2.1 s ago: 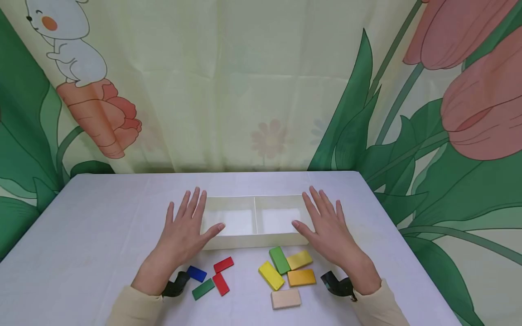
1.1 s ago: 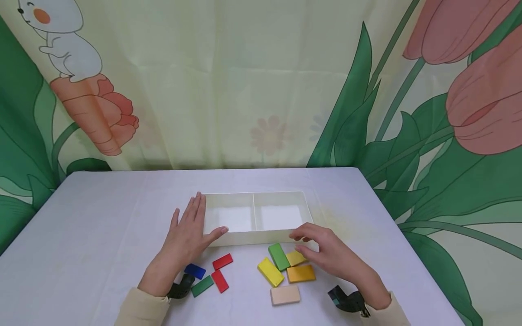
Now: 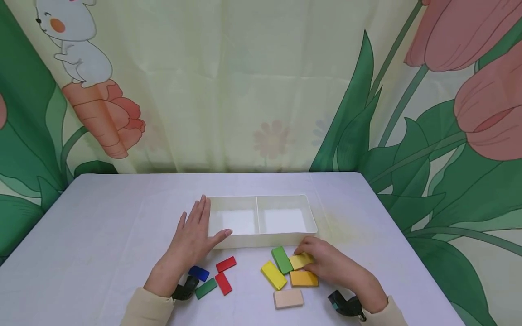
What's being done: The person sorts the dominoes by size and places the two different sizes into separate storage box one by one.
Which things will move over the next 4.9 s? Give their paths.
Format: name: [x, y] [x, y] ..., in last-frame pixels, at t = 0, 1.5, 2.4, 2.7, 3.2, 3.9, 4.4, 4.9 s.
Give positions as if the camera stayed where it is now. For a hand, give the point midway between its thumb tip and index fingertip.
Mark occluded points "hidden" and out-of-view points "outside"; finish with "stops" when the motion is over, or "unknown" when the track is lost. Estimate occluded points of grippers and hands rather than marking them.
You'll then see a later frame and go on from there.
large pale yellow domino: [302, 261] [291, 229] [279, 217] [274, 216] [270, 215] stops
right hand: [302, 266] [293, 234] [281, 221] [277, 219] [272, 217] [276, 218] stops

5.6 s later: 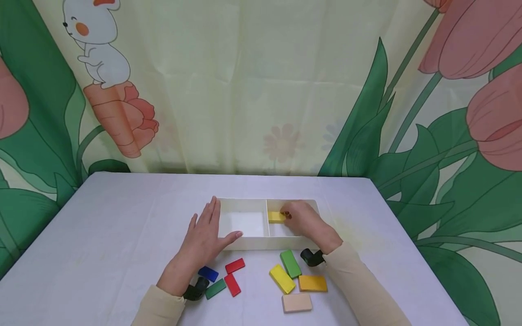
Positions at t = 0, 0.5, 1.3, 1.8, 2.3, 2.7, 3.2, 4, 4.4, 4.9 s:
right hand: [286, 218] [285, 218] [288, 219] [296, 221] [306, 232] [307, 246] [301, 259] [291, 266] stops

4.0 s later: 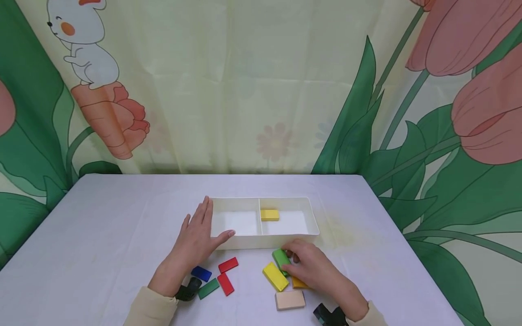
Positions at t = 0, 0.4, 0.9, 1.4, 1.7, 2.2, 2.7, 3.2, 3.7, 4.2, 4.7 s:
large light green domino: [282, 262] [283, 261] [286, 259] [287, 260] [286, 259] [286, 250] [290, 235] [287, 225] [281, 223] [277, 223] [274, 223]
right hand: [283, 262] [282, 262] [285, 263] [286, 263] [286, 262] [287, 255] [292, 238] [289, 228] [283, 226] [279, 224] [277, 224]

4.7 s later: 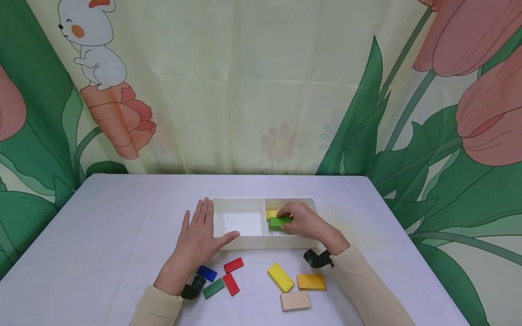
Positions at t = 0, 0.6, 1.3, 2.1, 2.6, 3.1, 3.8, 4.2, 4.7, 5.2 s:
right hand: [282, 224] [278, 225] [275, 226] [275, 225] [284, 221] [290, 227] [288, 244] [286, 249] [281, 260] [278, 270]

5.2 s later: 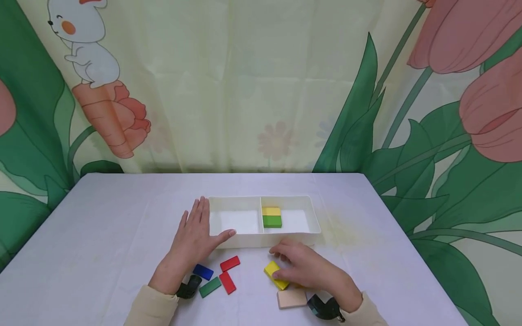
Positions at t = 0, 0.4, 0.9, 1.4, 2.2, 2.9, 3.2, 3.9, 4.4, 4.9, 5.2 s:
large bright yellow domino: [276, 274] [275, 273] [277, 266] [276, 266] [281, 254] [286, 227] [284, 219] [278, 225] [274, 228] stops
right hand: [274, 268] [271, 272] [274, 269] [275, 271] [280, 258] [286, 231] [285, 223] [280, 228] [279, 230] [275, 228] [275, 227]

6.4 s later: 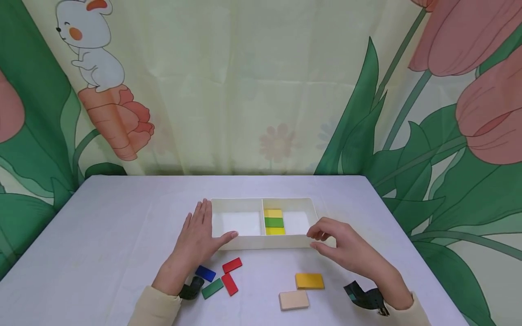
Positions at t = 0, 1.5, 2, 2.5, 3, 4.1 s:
large orange domino: [310, 281] [304, 271] [301, 265] [297, 251] [298, 231] [294, 215]
right hand: [312, 244] [306, 276] [302, 270] [300, 257] [302, 235] [297, 218]

